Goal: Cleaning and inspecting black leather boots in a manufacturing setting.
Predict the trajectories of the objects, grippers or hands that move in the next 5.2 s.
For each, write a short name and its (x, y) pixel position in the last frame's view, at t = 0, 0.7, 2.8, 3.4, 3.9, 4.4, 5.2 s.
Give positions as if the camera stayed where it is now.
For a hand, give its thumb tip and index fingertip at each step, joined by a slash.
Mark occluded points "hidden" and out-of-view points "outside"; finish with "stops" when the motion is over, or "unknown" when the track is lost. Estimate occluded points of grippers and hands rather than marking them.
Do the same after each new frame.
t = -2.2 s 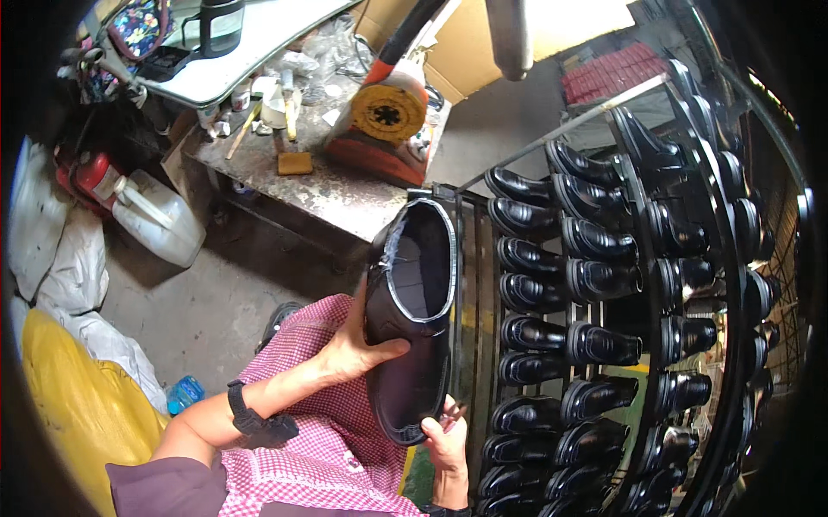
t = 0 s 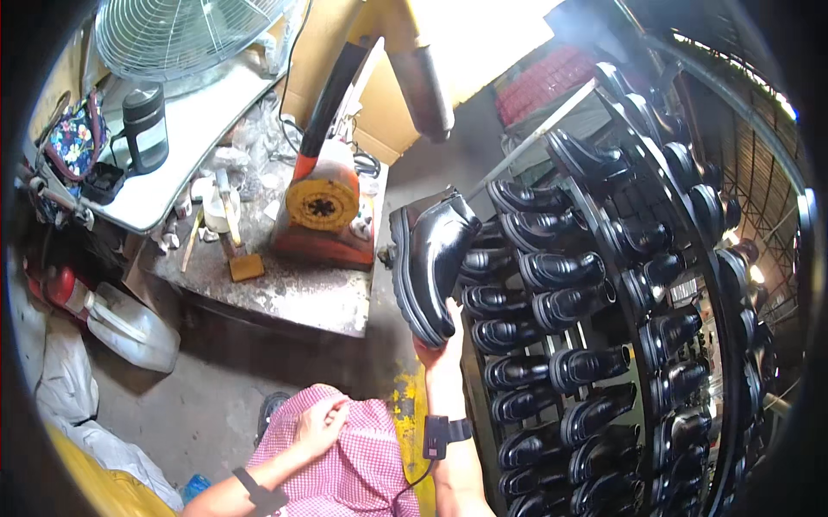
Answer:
black leather ankle boot: (432, 265) (421, 236) (596, 182) (603, 189) stops
black leather ankle boot: (590, 162) (590, 162) (590, 162) (590, 162) (584, 122) (527, 269) (326, 425)
small metal thread snips: hidden hidden hidden (536, 142) (539, 217) (520, 395) (422, 429)
left hand: (344, 408)/(344, 400) (327, 408)/(332, 402) (328, 375)/(335, 373) (341, 374)/(349, 371) (337, 372)/(345, 370) (338, 374)/(342, 365) (290, 436)/(321, 436)
right hand: (454, 301)/(439, 301) (437, 277)/(420, 268) (596, 186)/(588, 192) (539, 153)/(555, 127) (576, 125)/(603, 120) (511, 362)/(536, 335) (393, 438)/(394, 420)

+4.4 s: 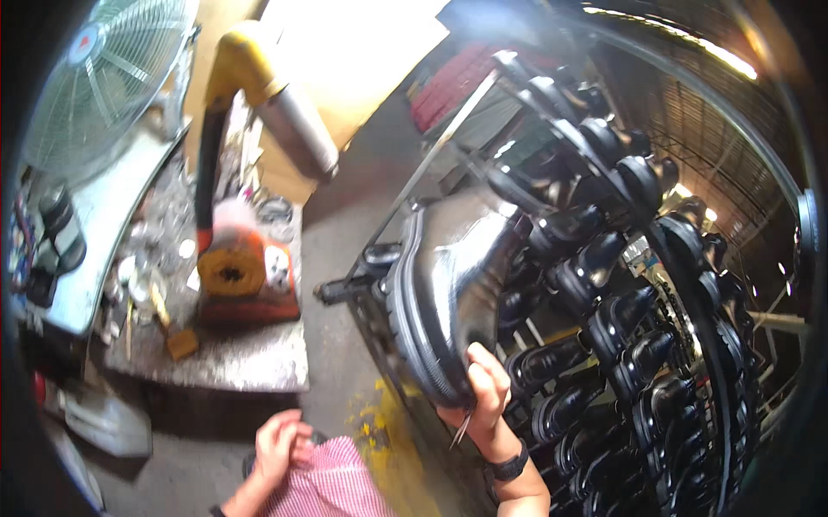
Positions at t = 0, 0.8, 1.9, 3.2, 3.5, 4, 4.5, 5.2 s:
black leather ankle boot: (450, 291) (297, 478) (312, 489) (349, 499) (349, 499) (341, 498) (322, 491) (318, 489)
small metal thread snips: (462, 428) (386, 465) (374, 483) (416, 489) (406, 488) (408, 478) (410, 466) (335, 480)
left hand: (294, 425)/(298, 415) (263, 495)/(294, 489) (272, 481)/(287, 485) (306, 495)/(304, 487) (303, 494)/(302, 487) (298, 491)/(303, 489) (279, 480)/(298, 484) (280, 481)/(291, 485)
right hand: (446, 396)/(466, 364) (360, 479)/(357, 461) (355, 502)/(354, 503) (421, 497)/(439, 488) (409, 494)/(429, 492) (391, 484)/(389, 480) (418, 476)/(428, 461) (359, 491)/(361, 487)

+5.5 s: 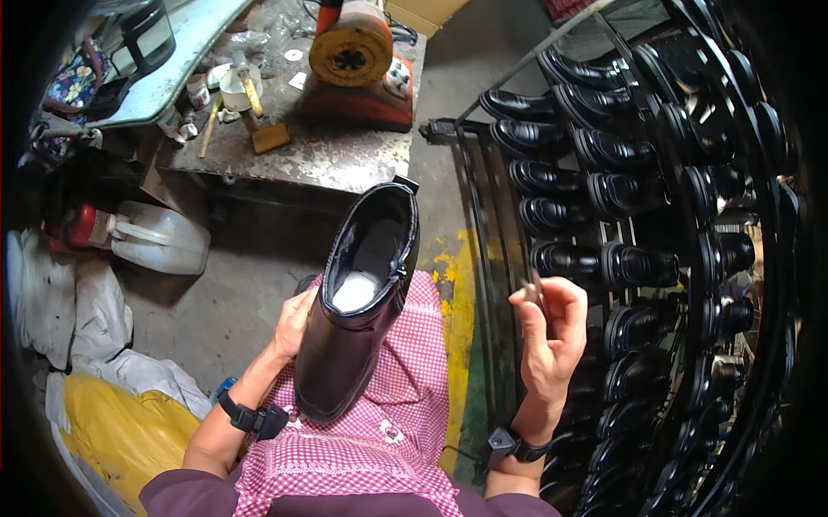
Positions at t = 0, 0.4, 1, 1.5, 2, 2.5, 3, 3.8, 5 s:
black leather ankle boot: (354, 305) (375, 264) (468, 225) (500, 199) (507, 211) (706, 177) (664, 31) (644, 28) (642, 30)
small metal thread snips: (532, 291) hidden hidden hidden (536, 326) (654, 204) (713, 105) hidden (517, 310)
left hand: (317, 293)/(338, 291) (354, 280)/(371, 281) (368, 238)/(386, 218) unknown
right hand: (515, 305)/(536, 287) (402, 364)/(424, 321) (461, 332)/(517, 300) (490, 300)/(546, 282) (499, 302)/(539, 286) (679, 306)/(674, 268) (679, 68)/(690, 90) (635, 33)/(623, 35) (506, 299)/(493, 290)

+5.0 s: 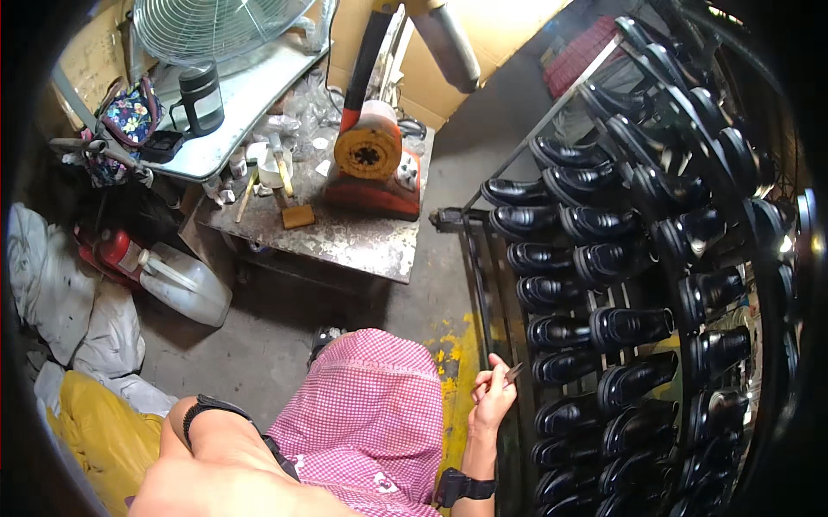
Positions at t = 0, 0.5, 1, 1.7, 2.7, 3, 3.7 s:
small metal thread snips: (512, 374) (504, 368) (570, 275) (564, 221) (561, 214) (582, 181) hidden
black leather shoe: (583, 184) (583, 184) (583, 184) (583, 184) (584, 195) (587, 204) (597, 205)
left hand: outside (161, 497)/(167, 499) (339, 384)/(341, 413) (399, 342)/(406, 340) (402, 329)/(409, 327) (411, 329)/(417, 328) (401, 323)/(407, 322)
right hand: (502, 364)/(491, 357) (493, 361)/(485, 354) (560, 261)/(553, 256) (558, 239)/(577, 215) (567, 222)/(574, 192) (584, 185)/(592, 182) (557, 165)/(574, 159)

